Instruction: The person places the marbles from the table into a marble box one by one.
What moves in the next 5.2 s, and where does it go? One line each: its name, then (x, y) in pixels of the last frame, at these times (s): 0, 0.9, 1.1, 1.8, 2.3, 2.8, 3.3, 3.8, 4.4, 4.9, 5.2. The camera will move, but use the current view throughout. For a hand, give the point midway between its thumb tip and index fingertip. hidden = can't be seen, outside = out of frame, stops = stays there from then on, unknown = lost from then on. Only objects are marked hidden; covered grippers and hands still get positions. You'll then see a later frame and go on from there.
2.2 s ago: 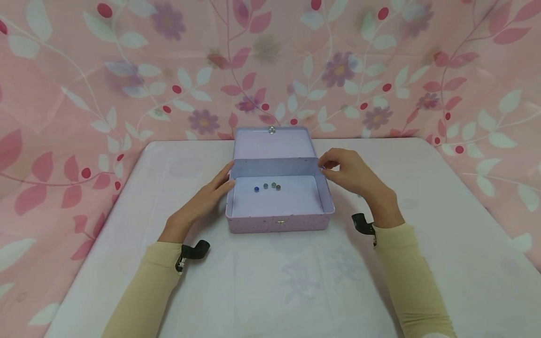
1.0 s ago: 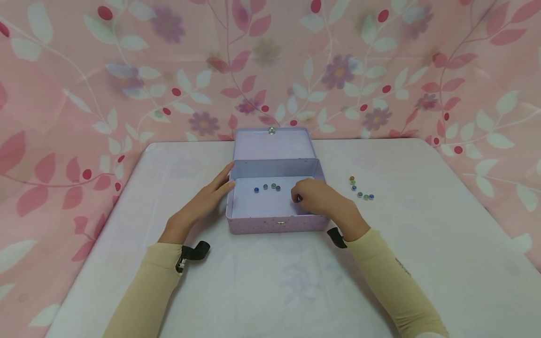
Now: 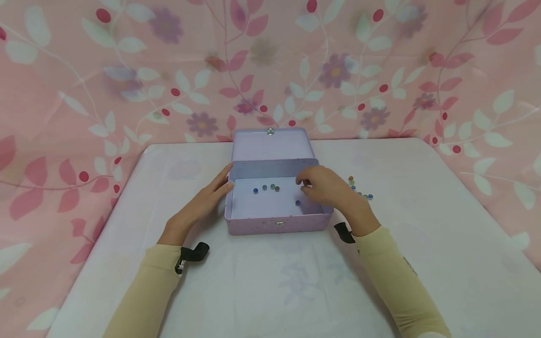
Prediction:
green glass marble: (352, 182) (352, 182) (352, 182) (352, 181) (349, 175) (345, 168) (333, 163) (304, 172) (293, 193) (296, 200) (296, 199)
right hand: (299, 187) (336, 161) (345, 163) (350, 179) (349, 182) (344, 168) (332, 162) (302, 175) (290, 197) (297, 204) (297, 204)

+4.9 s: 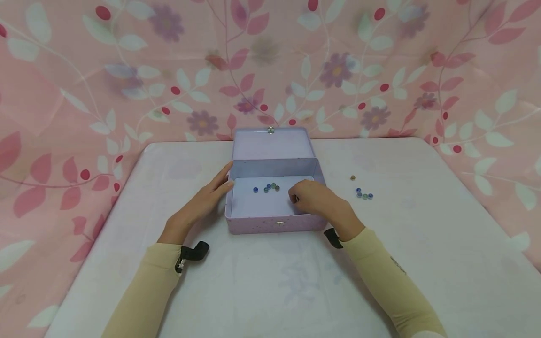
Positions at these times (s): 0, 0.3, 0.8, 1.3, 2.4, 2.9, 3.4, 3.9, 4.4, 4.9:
green glass marble: (296, 199) (296, 199) (283, 195) (270, 192) stops
blue glass marble: (370, 195) (370, 195) (370, 195) (370, 195) (370, 195) (370, 195) (370, 192) (368, 182) (361, 166) (339, 165)
right hand: (298, 203) (297, 203) (290, 199) (300, 186) (355, 173) (368, 188) (370, 191) (367, 184) (359, 167) (337, 166)

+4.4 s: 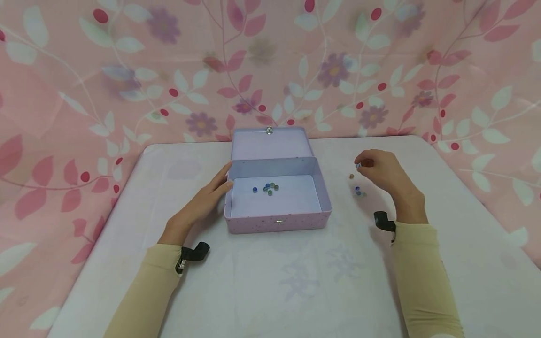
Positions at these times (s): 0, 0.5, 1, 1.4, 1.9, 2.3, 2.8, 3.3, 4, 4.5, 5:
blue glass marble: (358, 166) (337, 166) (310, 177) (297, 190) (296, 197) (297, 199) (287, 193) (271, 185) stops
right hand: (357, 166) (335, 166) (309, 179) (295, 193) (294, 199) (296, 199) (291, 197) (305, 179) (341, 167) (362, 184) (363, 194)

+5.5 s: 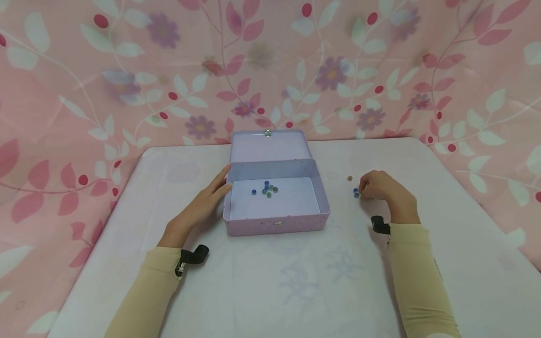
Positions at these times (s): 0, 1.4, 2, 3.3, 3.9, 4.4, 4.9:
green glass marble: (362, 194) (333, 173) (308, 183) (293, 198) (279, 196) stops
right hand: (362, 196) (332, 174) (305, 186) (292, 202) (294, 189) (319, 170) (345, 177)

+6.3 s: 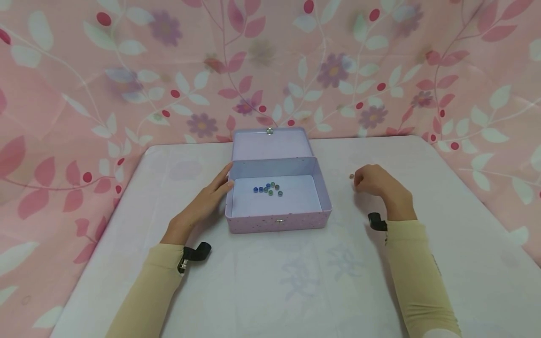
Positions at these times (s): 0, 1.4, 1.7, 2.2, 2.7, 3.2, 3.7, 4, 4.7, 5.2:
blue-green glass marble: hidden (306, 181) (299, 191) (297, 197) (265, 194) stops
right hand: (356, 188) (303, 183) (296, 193) (295, 201) (293, 201) (298, 189) (317, 172) (333, 168) (356, 178) (358, 185)

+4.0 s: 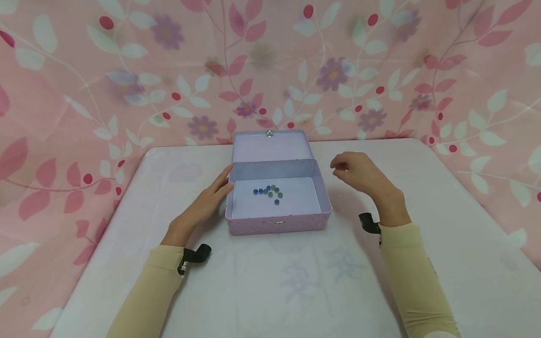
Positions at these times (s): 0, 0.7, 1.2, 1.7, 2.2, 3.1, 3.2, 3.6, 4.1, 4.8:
blue glass marble: (359, 188) (359, 188) (358, 186) (355, 180) (351, 174) (314, 172) (309, 176) (301, 188) (299, 196) (285, 205)
right hand: (333, 170) (355, 180) (357, 187) (355, 189) (349, 175) (311, 176) (307, 178) (298, 191) (297, 200) (294, 196)

